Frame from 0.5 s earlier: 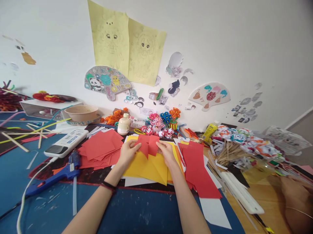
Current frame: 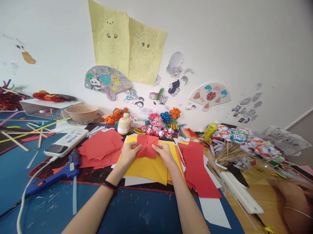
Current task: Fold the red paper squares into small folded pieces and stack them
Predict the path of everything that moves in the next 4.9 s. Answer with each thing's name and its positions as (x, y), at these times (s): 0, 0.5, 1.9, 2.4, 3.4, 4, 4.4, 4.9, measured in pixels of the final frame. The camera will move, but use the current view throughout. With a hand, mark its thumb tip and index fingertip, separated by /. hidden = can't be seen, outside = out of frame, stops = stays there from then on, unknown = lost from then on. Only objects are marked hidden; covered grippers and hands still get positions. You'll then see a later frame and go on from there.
red paper square: (147, 147) (146, 145) (146, 145) (146, 144) (146, 147) (147, 139) stops
left hand: (143, 145)/(138, 151) (141, 143)/(140, 145) (143, 145)/(141, 152) (143, 147)/(139, 152) (143, 148)/(139, 154) (143, 144)/(144, 146) (119, 145)/(116, 142) (113, 147)/(109, 144)
right hand: (153, 145)/(151, 146) (155, 145)/(152, 145) (147, 148)/(152, 154) (148, 150)/(151, 154) (147, 150)/(152, 155) (153, 140)/(154, 146) (153, 136)/(155, 141) (155, 138)/(156, 138)

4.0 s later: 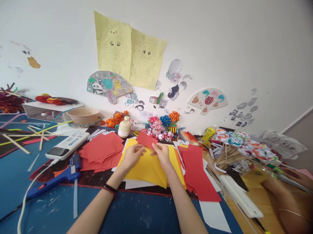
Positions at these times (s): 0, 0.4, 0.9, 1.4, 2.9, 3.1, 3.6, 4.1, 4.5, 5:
red paper square: hidden hidden hidden (105, 142) (146, 150) (150, 152) (147, 152) (145, 152) (145, 153) (143, 160)
left hand: (144, 147)/(145, 149) (120, 147)/(117, 145) (114, 150)/(111, 147) (111, 151)/(113, 149) (137, 137)/(144, 137) (147, 146)/(149, 140) (149, 148)/(149, 142) (148, 148)/(148, 142) (149, 148)/(148, 143) (145, 144)/(141, 152)
right hand: (154, 143)/(154, 148) (153, 139)/(155, 144) (155, 141)/(156, 141) (157, 149)/(154, 149) (155, 147)/(158, 156) (155, 148)/(157, 156) (157, 146)/(155, 157) (154, 148)/(152, 154) (154, 148)/(152, 154) (151, 152)/(150, 160)

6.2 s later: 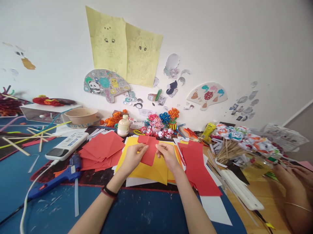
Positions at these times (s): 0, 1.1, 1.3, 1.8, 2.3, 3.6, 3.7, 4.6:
red paper square: (149, 152) (151, 150) (149, 154) (147, 164) (153, 151) (152, 146) (152, 146) (151, 153)
left hand: (148, 146)/(145, 154) (146, 148)/(146, 151) (146, 148)/(148, 151) (147, 154)/(148, 157) (145, 147)/(143, 151) (146, 145)/(145, 148) (147, 145)/(146, 147) (154, 153)/(151, 143)
right hand: (157, 145)/(157, 151) (158, 146)/(158, 151) (153, 154)/(154, 158) (149, 153)/(149, 157) (161, 145)/(160, 146) (151, 150)/(152, 140) stops

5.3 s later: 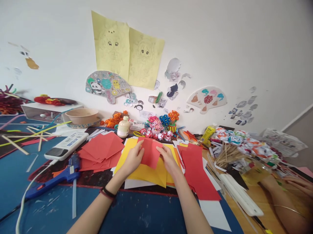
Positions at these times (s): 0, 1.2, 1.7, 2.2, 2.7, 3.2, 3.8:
red paper square: (151, 153) (156, 157) (148, 152) (147, 162) (141, 145) (146, 168) (158, 158)
left hand: (144, 148)/(146, 141) (149, 152)/(148, 160) (141, 145)/(141, 147) (144, 147)/(144, 150) (132, 139)/(132, 141) (147, 154)/(146, 159) (147, 158)/(147, 162)
right hand: (157, 148)/(154, 141) (161, 146)/(162, 149) (157, 148)/(156, 150) (151, 154)/(151, 159) (154, 149)/(150, 147) (150, 152)/(156, 160) (164, 144)/(165, 153)

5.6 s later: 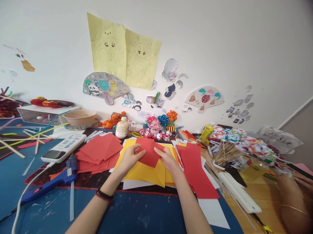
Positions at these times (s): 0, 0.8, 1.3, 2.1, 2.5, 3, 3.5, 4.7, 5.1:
red paper square: (149, 152) (147, 170) (146, 163) (147, 151) (148, 148) (147, 147) (148, 147) (145, 154) (147, 156)
left hand: (146, 149)/(145, 147) (148, 153)/(148, 157) unknown
right hand: (155, 148)/(151, 147) (150, 154)/(148, 157) (152, 151)/(150, 152) (155, 150)/(155, 155) (156, 148)/(157, 153) (154, 151)/(155, 154) (150, 152)/(155, 161) (147, 155)/(146, 159) (148, 155)/(149, 158)

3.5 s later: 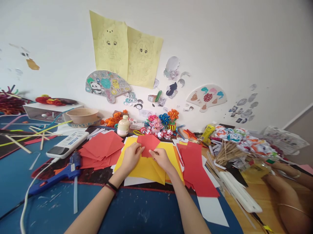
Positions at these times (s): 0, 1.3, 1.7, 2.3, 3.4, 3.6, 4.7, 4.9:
red paper square: (149, 145) (146, 152) (147, 154) (147, 136) (145, 140) stops
red paper square: hidden hidden hidden hidden (104, 139) (104, 139) (108, 138) (118, 134)
left hand: (143, 147)/(143, 150) (144, 151)/(144, 150) (146, 151)/(145, 155) (133, 143)/(133, 140) (118, 147)/(116, 149) (118, 148)/(115, 150) (114, 145)/(112, 148) (118, 136)/(119, 137)
right hand: (150, 150)/(156, 159) (148, 153)/(146, 157) (149, 153)/(149, 156) (154, 140)/(153, 143) (153, 146)/(151, 148) (152, 148)/(150, 150) (150, 152)/(147, 153) (148, 149)/(146, 150)

